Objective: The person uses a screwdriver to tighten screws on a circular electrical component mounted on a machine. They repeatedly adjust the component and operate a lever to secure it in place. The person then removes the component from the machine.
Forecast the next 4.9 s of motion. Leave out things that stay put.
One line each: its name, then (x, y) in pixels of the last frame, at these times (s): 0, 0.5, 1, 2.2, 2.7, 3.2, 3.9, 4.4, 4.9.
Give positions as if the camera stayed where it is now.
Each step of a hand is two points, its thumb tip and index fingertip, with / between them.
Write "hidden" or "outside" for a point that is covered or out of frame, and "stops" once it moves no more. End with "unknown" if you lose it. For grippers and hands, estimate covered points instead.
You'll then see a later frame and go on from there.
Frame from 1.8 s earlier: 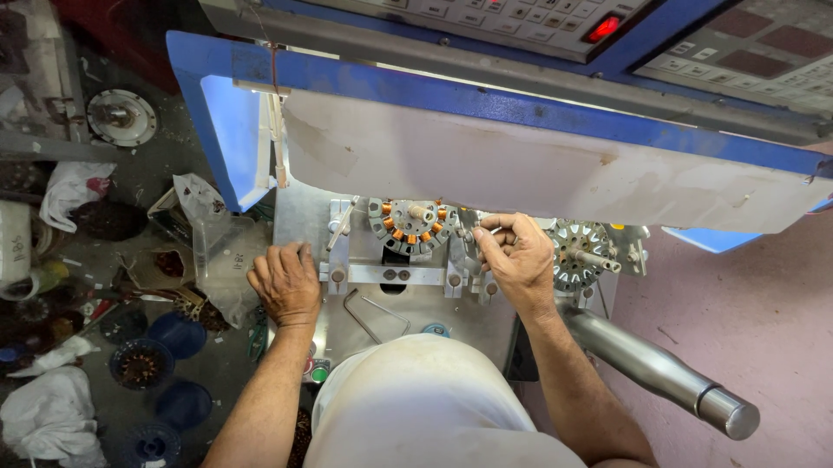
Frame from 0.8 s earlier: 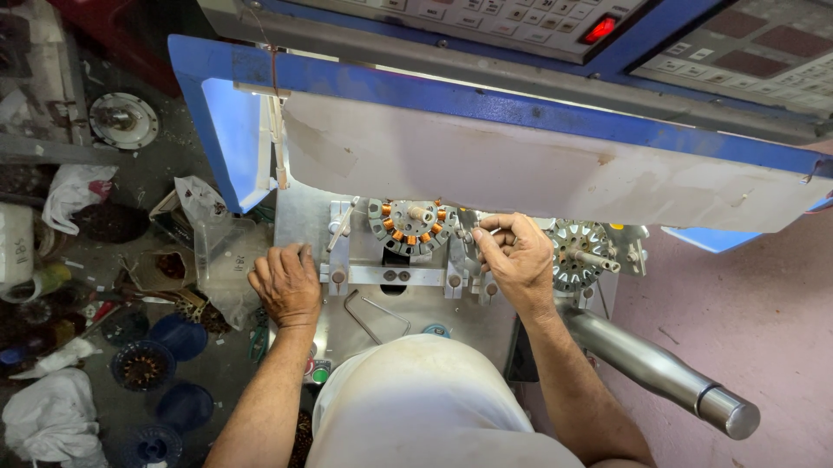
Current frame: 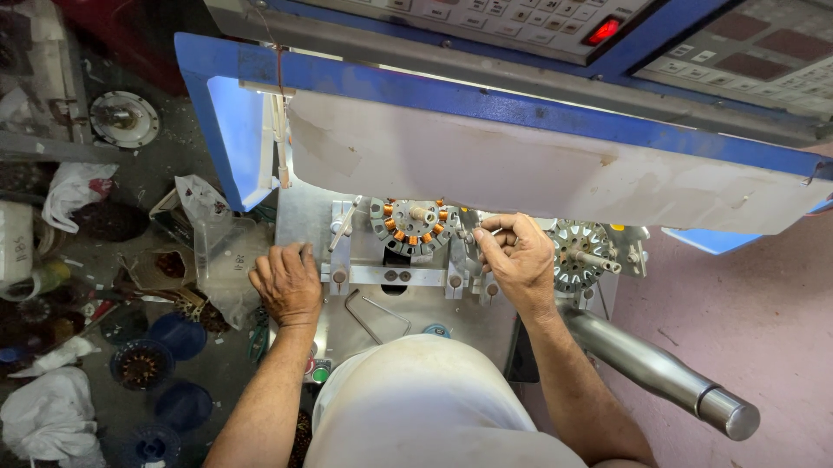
left hand: (309, 248)/(297, 246) (310, 247)/(297, 246) (309, 249)/(297, 247) (310, 248)/(298, 246) (311, 249)/(300, 244) (314, 248)/(304, 247) (334, 274)/(318, 257) (334, 260)/(332, 246) (333, 259)/(331, 250)

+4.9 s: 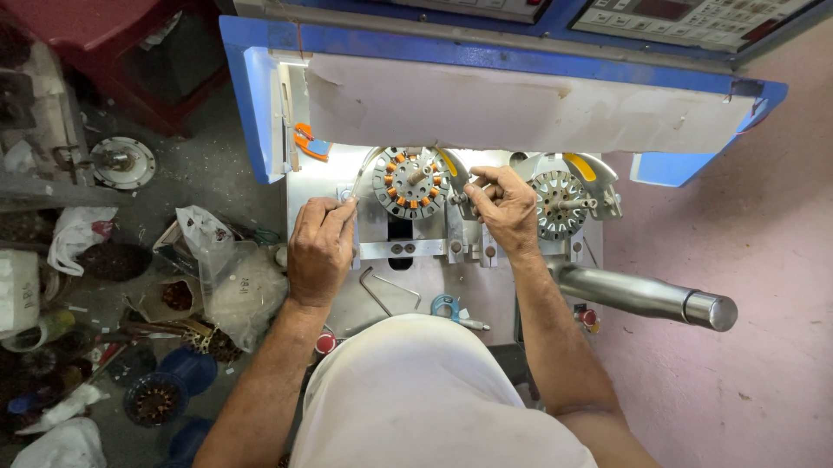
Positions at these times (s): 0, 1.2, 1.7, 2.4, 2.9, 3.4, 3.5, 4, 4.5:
left hand: (353, 212)/(351, 202) (342, 338)/(339, 326) (338, 340)/(336, 326) (340, 341)/(332, 325) (339, 342)/(330, 326) (339, 343)/(329, 326) (339, 342)/(329, 324) (389, 280)/(361, 244) (437, 217)/(369, 164)
right hand: (470, 188)/(474, 173) (472, 189)/(475, 174) (473, 189)/(475, 176) (474, 188)/(476, 173) (472, 189)/(474, 174) (472, 188)/(475, 171) (472, 187)/(474, 171) (440, 141)/(440, 132) (440, 104)/(447, 95)

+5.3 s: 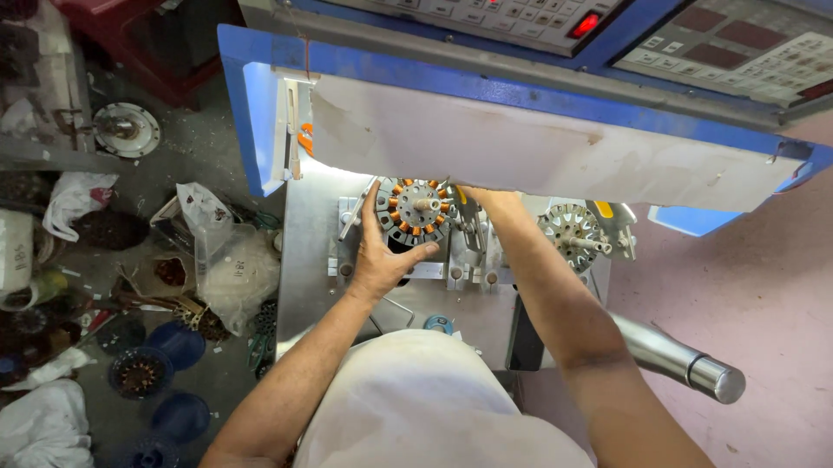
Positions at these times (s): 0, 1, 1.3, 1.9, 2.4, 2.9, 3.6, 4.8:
left hand: (435, 249)/(378, 185) (408, 218)/(403, 191) (408, 218)/(405, 194) (411, 233)/(402, 203) (328, 358)/(302, 349) (327, 377)/(306, 345) (320, 330)/(309, 319) (346, 298)/(323, 298)
right hand: (444, 137)/(447, 127) (411, 173)/(413, 162) (412, 177)/(414, 167) (416, 179)/(416, 169) (473, 212)/(468, 196) (489, 249)/(491, 233) (496, 243)/(500, 228) (490, 239)/(497, 236)

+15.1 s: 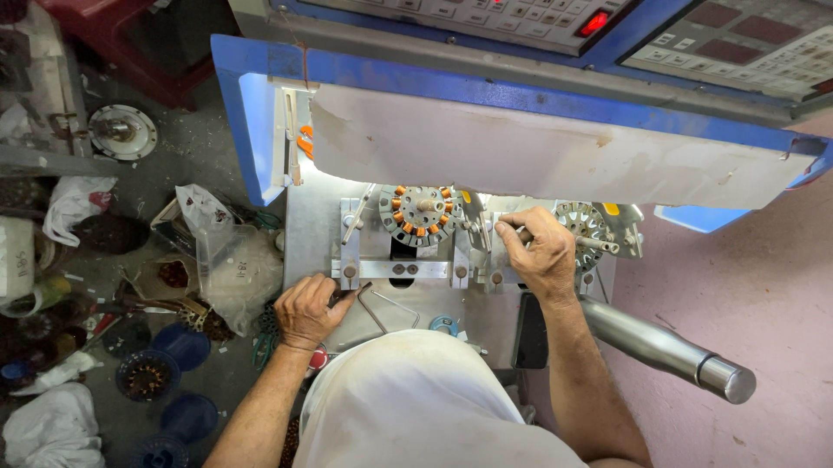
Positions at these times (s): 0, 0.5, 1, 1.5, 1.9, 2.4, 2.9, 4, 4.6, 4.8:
left hand: (356, 292)/(329, 297) (357, 291)/(331, 297) (356, 290)/(330, 296) (356, 291)/(330, 296) (358, 291)/(330, 296) (357, 291)/(331, 296) (357, 294)/(334, 296) (344, 196)/(330, 178) (370, 167)/(361, 168) (372, 162)/(367, 158)
right hand: (500, 224)/(504, 222) (500, 224)/(504, 221) (499, 224)/(504, 222) (500, 224)/(504, 220) (500, 224)/(504, 220) (499, 224)/(504, 220) (499, 224)/(503, 219) (495, 223)/(494, 211) (488, 201)/(493, 202) (489, 195)/(493, 197)

